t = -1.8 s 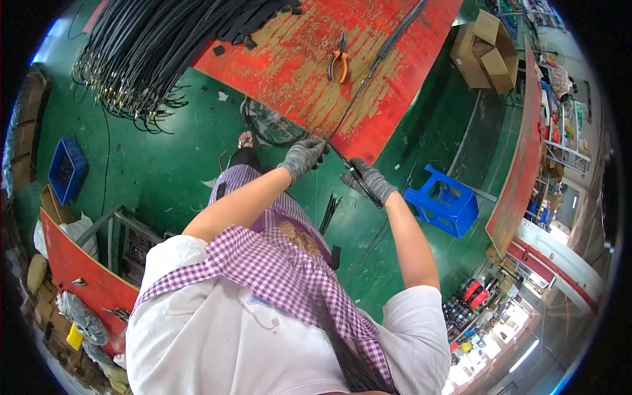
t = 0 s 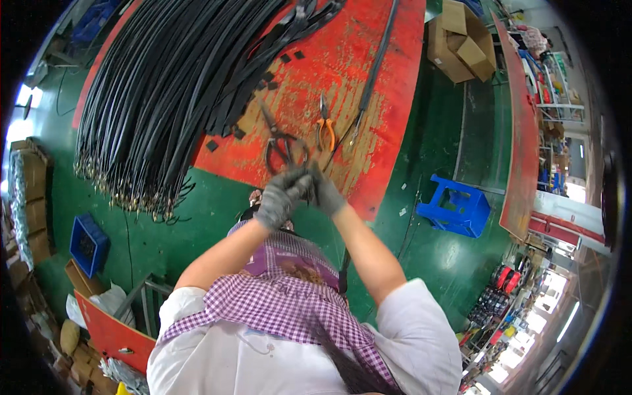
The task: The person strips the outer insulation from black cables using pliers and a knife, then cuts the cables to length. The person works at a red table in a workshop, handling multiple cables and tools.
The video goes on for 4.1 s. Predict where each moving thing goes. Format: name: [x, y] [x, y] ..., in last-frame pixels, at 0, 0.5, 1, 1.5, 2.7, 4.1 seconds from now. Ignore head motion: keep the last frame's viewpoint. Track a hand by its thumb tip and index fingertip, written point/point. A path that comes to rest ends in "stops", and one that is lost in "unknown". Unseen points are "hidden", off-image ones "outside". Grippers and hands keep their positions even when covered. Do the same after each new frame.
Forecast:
black sleeved cable assembly: [378, 61] [387, 15] outside outside [214, 80] hidden
left hand: [315, 184]/[315, 180] [361, 98]/[352, 96] outside [219, 102]/[216, 121] [179, 162]/[172, 160] [252, 141]/[248, 139]
right hand: [298, 185]/[303, 167] [342, 258]/[342, 253] [367, 226]/[361, 228] [323, 217]/[317, 218] [306, 235]/[303, 227] [312, 176]/[322, 174]

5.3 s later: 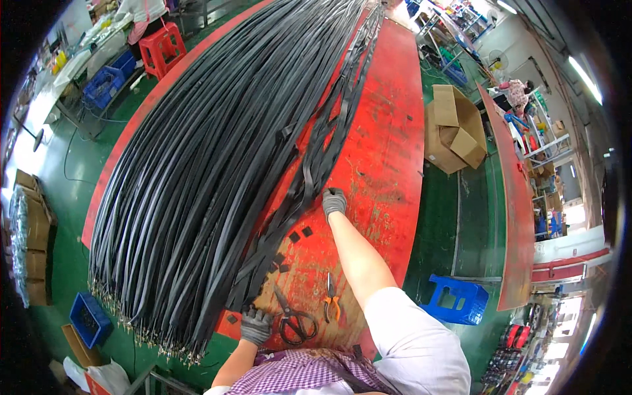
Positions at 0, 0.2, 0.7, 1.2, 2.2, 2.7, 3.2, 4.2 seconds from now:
long flat black sleeve: hidden hidden hidden hidden [353, 109] [352, 100] [351, 102] [396, 154]
right hand: [328, 189]/[329, 191] [327, 189]/[329, 190] [327, 188]/[326, 189] [324, 172]/[335, 175] [339, 142]/[341, 145] [339, 128]/[337, 134] [342, 129]/[343, 136] [370, 282]/[365, 285]

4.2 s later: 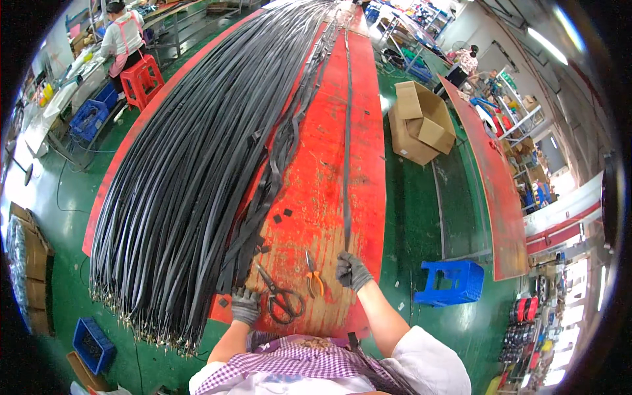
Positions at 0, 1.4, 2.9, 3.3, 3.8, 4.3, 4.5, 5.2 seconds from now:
long flat black sleeve: [349, 138] [355, 154] stops
black wire with ring terminal: hidden [355, 381] [383, 332] [403, 329] [379, 338] [388, 335] [389, 333] [377, 332]
thin gray cable with brass fitting: hidden hidden hidden hidden [412, 339] [406, 328] [405, 313] [407, 338]
left hand: [259, 298]/[255, 295] [350, 386]/[347, 382] [384, 336]/[385, 334] [401, 335]/[398, 328] [384, 335]/[384, 335] [388, 333]/[387, 332] [393, 332]/[392, 331] [379, 343]/[378, 342]

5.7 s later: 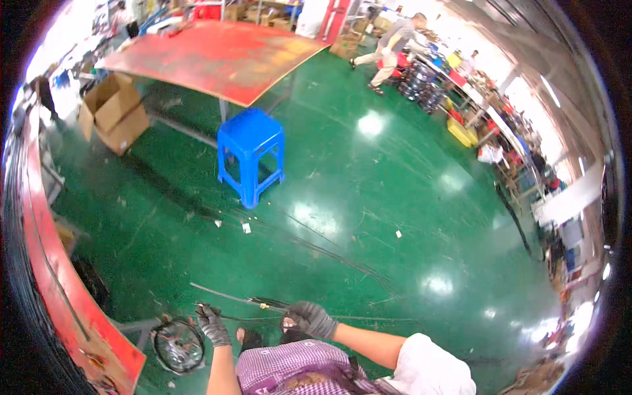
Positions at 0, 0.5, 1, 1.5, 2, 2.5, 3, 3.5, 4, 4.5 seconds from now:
black wire with ring terminal: [232, 318] outside outside outside hidden hidden hidden hidden hidden hidden
thin gray cable with brass fitting: [264, 306] outside hidden hidden hidden hidden hidden hidden hidden hidden
left hand: [206, 306]/[205, 303] [98, 328]/[97, 311] outside/[77, 383] outside unknown
right hand: [292, 316]/[287, 312] [233, 382]/[226, 371] outside outside outside outside outside unknown

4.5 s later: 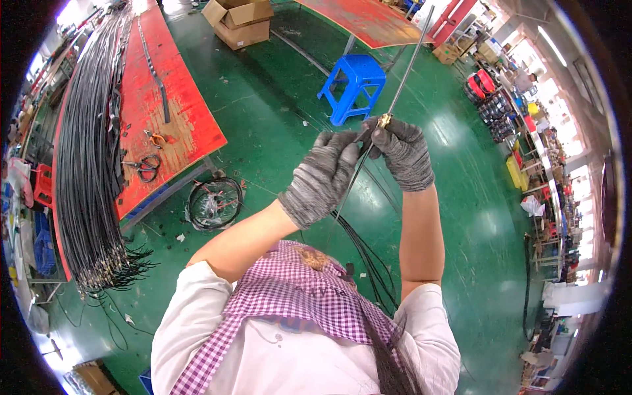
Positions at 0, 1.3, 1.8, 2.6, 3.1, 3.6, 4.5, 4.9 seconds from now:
black wire with ring terminal: [351, 178] [330, 212] [244, 206] [153, 201] [166, 204] [177, 207] [186, 198] [182, 197]
thin gray cable with brass fitting: [385, 120] [351, 129] [253, 115] [141, 166] [138, 174] [144, 182] [164, 179] [164, 181]
left hand: [350, 150]/[353, 138] [336, 162]/[335, 145] [243, 142]/[263, 147] [145, 175]/[149, 170] [141, 176]/[147, 178] [147, 181]/[153, 184] [168, 184]/[174, 184] [170, 187]/[173, 186]
right hand: [375, 134]/[368, 126] [348, 148]/[338, 141] [245, 134]/[245, 131] [138, 168]/[140, 174] [126, 240]/[122, 244] [115, 280]/[126, 287] [279, 206]/[286, 205] [236, 187]/[239, 187]

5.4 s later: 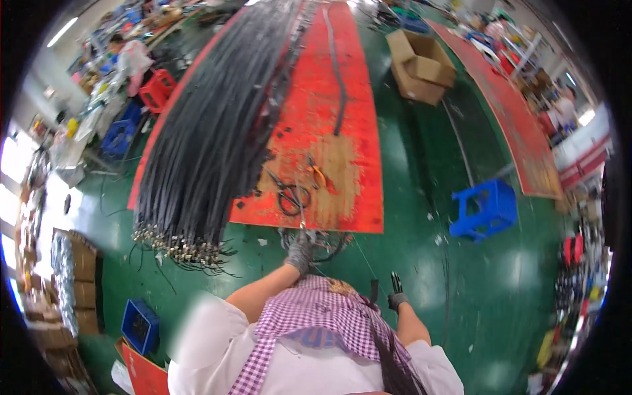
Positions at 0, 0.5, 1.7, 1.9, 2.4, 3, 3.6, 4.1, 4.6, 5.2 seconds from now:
orange-handled pliers: [316, 171] [316, 171] [270, 164] [258, 158] [263, 162] stops
black scissors: [286, 192] [286, 192] [260, 188] [252, 184] [260, 188] stops
black wire with ring terminal: [312, 260] [309, 261] [282, 272] [279, 269] [304, 267] [312, 282] [334, 280] [352, 272] [329, 276] [290, 260]
thin gray cable with brass fitting: [303, 226] [304, 229] [276, 238] [271, 237] [304, 233] [312, 247] [330, 238] [350, 220] [317, 229] [273, 225]
left hand: [306, 233]/[308, 237] [300, 237]/[305, 240] [272, 245]/[277, 242] [267, 245]/[270, 241] [296, 243]/[296, 239] [302, 256]/[306, 252] [330, 247]/[334, 247] [352, 236]/[356, 243] [320, 240]/[328, 245] [276, 232]/[282, 237]
right hand: [389, 303]/[391, 300] [361, 297]/[364, 299] [262, 194]/[265, 180] [261, 190]/[264, 179] [357, 306]/[362, 309] [353, 295]/[356, 294] [347, 278]/[344, 270] [346, 278]/[345, 266] [326, 291]/[325, 277] [326, 209]/[331, 212]

